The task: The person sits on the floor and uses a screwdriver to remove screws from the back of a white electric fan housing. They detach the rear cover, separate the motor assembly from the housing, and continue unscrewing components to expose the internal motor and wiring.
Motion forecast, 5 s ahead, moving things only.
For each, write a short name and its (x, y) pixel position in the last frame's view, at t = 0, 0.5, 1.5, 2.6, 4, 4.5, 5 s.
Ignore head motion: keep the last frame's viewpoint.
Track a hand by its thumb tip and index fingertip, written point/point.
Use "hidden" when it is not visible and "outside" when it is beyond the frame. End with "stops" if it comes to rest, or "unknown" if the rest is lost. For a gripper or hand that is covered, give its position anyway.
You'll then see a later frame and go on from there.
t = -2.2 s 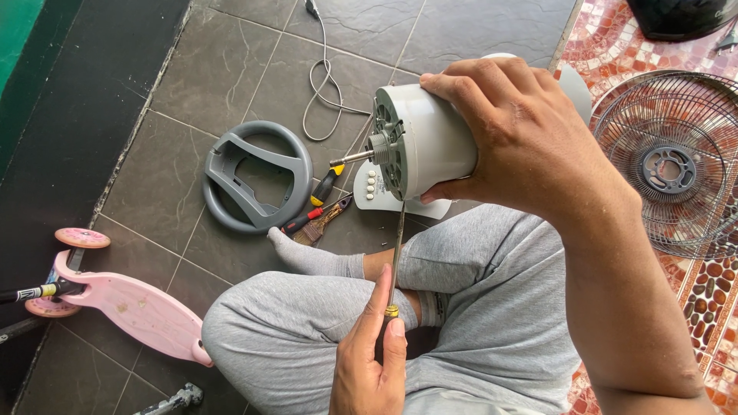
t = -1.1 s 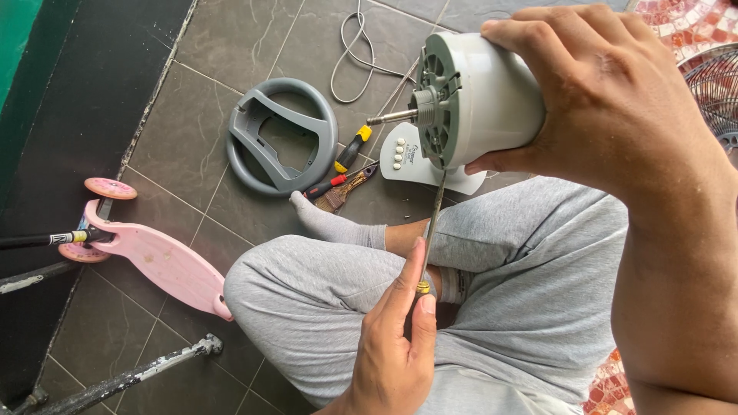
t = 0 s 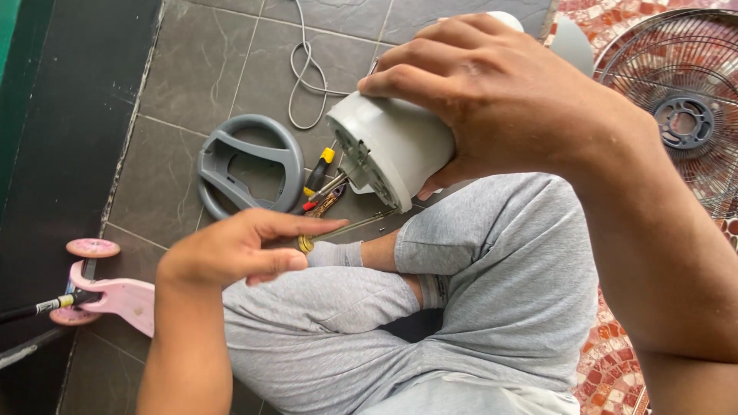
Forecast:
yellow and black flathead screwdriver: (309, 242) (277, 270) (286, 149) (291, 183) (225, 190) (284, 155) (255, 167)
fan body with motor and white stand: (375, 184) (384, 171) (372, 173) (373, 208) (365, 147) (351, 170) (342, 173)
white rear motor housing: (406, 141) (415, 121) (418, 75) (392, 96) (350, 69) (372, 102) (364, 101)
round slotted motor cover plate: (363, 164) (366, 145) (373, 155) (372, 187) (269, 162) (319, 142) (281, 136)
left hand: (305, 264)/(341, 225) (263, 283)/(302, 254) (340, 145)/(326, 103) (328, 181)/(320, 176) (245, 179)/(245, 164) (301, 147)/(298, 146) (262, 147)/(261, 145)
right hand: (436, 188)/(374, 86) (442, 178)/(368, 67) (408, 173)/(440, 149) (421, 187)/(435, 154) (319, 89)/(305, 59) (368, 160)/(341, 110) (369, 167)/(340, 116)

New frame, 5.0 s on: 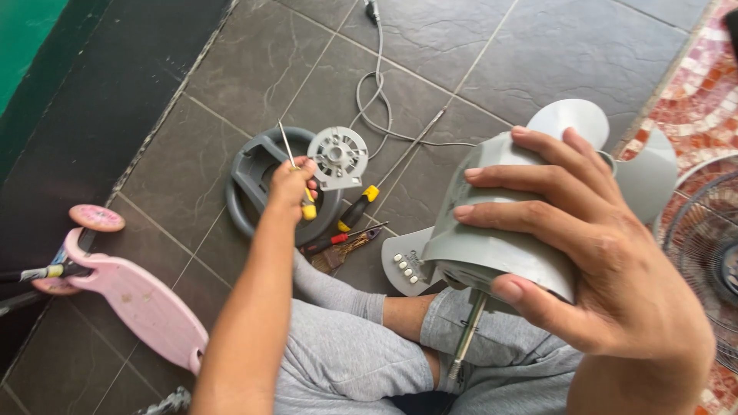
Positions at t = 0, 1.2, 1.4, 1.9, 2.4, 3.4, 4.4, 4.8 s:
yellow and black flathead screwdriver: (300, 179) (199, 240) (287, 224) (422, 241) (421, 232) (411, 249) (416, 215) (414, 210)
fan body with motor and white stand: (455, 277) (452, 275) (453, 268) (468, 266) (462, 242) (461, 222) (444, 198) (434, 204)
white rear motor housing: (502, 213) (494, 212) (486, 207) (503, 202) (503, 167) (505, 132) (476, 33) (476, 33)
round slotted motor cover plate: (337, 158) (234, 250) stops
left hand: (313, 163)/(311, 159) (214, 239)/(215, 235) (307, 222)/(316, 214) (437, 234)/(451, 213) (437, 235)/(447, 230) (432, 251)/(442, 225) (440, 223)/(438, 184) (423, 222)/(435, 193)
right hand: (489, 282)/(468, 216) (489, 276)/(464, 211) (479, 284)/(463, 209) (523, 330)/(585, 217) (446, 261)/(453, 238) (439, 241)/(435, 234) (420, 222)/(423, 192) (410, 228)/(409, 202)

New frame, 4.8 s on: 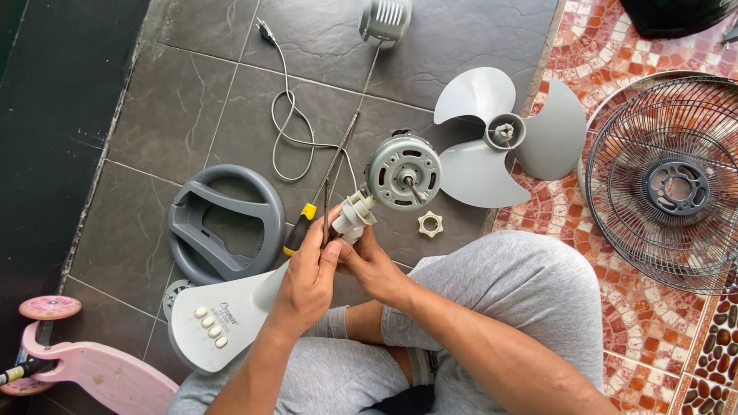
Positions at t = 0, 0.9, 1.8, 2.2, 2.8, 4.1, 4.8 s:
yellow and black flathead screwdriver: (325, 231) (317, 229) (310, 230) (299, 234) (291, 233) (333, 196) (285, 221)
fan body with motor and white stand: (354, 214) (356, 219) (344, 223) (335, 228) (331, 229) (372, 255) (390, 264)
left hand: (335, 241)/(343, 207) (323, 237)/(336, 216) (321, 223)/(340, 197) (309, 230)/(327, 206) (299, 233)/(313, 210) (375, 141)/(387, 142) (335, 208)/(345, 168)
right hand: (341, 243)/(340, 215) (336, 244)/(339, 226) (339, 256)/(344, 241) (329, 277)/(337, 254) (333, 258)/(320, 246) (346, 298)/(334, 248) (361, 303)/(339, 249)

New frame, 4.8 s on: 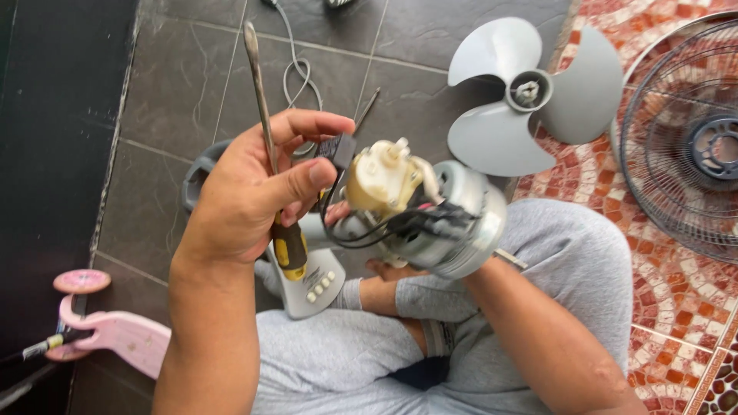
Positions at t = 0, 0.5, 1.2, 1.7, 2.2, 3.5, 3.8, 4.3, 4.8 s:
yellow and black flathead screwdriver: (277, 184) (211, 222) (235, 299) (243, 347) (221, 352) (251, 362) (274, 374) (282, 382) (289, 389)
fan body with motor and white stand: (398, 231) (398, 214) (396, 204) (398, 216) (403, 228) (427, 273) (424, 273) (421, 286) (420, 287)
left hand: (328, 168)/(343, 125) (286, 197)/(265, 149) (307, 268)/(285, 252) (330, 290)/(305, 301) (319, 293)/(295, 300) (352, 370)/(301, 306) (362, 362)/(325, 313) (357, 357)/(338, 336) (390, 347)/(337, 339)
right hand: (368, 270)/(343, 214) (380, 247)/(359, 171) (377, 246)/(351, 168) (378, 254)/(350, 175) (382, 264)/(348, 178) (417, 325)/(356, 218) (419, 334)/(355, 217) (396, 347)/(359, 234) (407, 344)/(357, 231)

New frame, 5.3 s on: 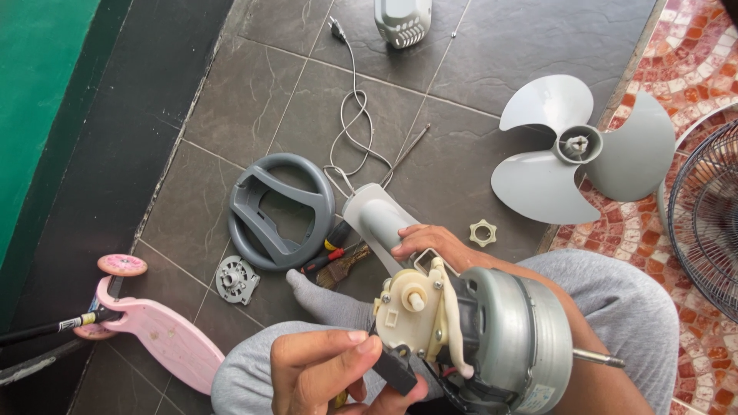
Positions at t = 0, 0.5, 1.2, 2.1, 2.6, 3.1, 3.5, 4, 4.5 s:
yellow and black flathead screwdriver: (337, 399) (328, 394) (323, 380) (335, 233) (346, 227) (358, 238) (389, 254) (405, 262) (395, 260)
fan body with motor and white stand: (455, 314) (449, 309) (442, 300) (435, 210) (441, 208) (449, 221) (456, 215) (459, 214) (463, 231)
left hand: (425, 377)/(370, 341) (419, 366)/(365, 336) (402, 353)/(351, 307) (377, 235)/(370, 210) (378, 251)/(367, 216) (383, 262)/(374, 222) (417, 277)/(406, 239) (430, 293)/(412, 256) (418, 293)/(406, 255)
right hand: (444, 355)/(395, 247) (412, 353)/(397, 249) (436, 349)/(397, 244) (422, 239)/(417, 192) (440, 248)/(421, 178) (436, 266)/(425, 171) (464, 233)/(445, 181) (453, 241)/(435, 201) (444, 266)/(426, 217)

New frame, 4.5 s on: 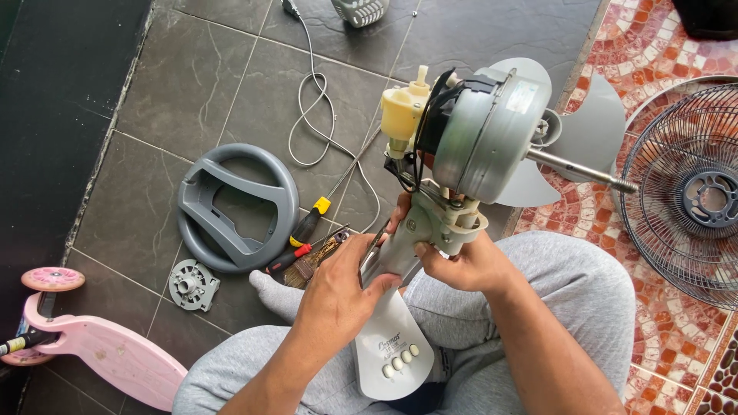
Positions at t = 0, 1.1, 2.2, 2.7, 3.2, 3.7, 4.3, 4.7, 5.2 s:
yellow and black flathead screwdriver: (371, 248) (371, 235) (367, 277) (368, 274) (369, 269) (367, 275) hidden hidden hidden
fan body with motor and white stand: (438, 213) (431, 210) (409, 187) (405, 184) (402, 183) (413, 187) (380, 199) (377, 204) (378, 219)
left hand: (397, 280)/(382, 242) (379, 247)/(385, 203) (406, 242)/(405, 217) (406, 238)/(401, 231) (403, 237)/(392, 242) (403, 239)/(390, 231) (390, 240)/(394, 234) (405, 242)/(408, 218) (395, 255)/(393, 222)
right hand: (422, 250)/(402, 202) (403, 260)/(395, 232) (397, 216)/(427, 172) (394, 215)/(422, 174) (394, 212)/(430, 176) (399, 221)/(438, 182) (398, 228)/(423, 187) (399, 235)/(432, 197) (401, 234)/(413, 192)

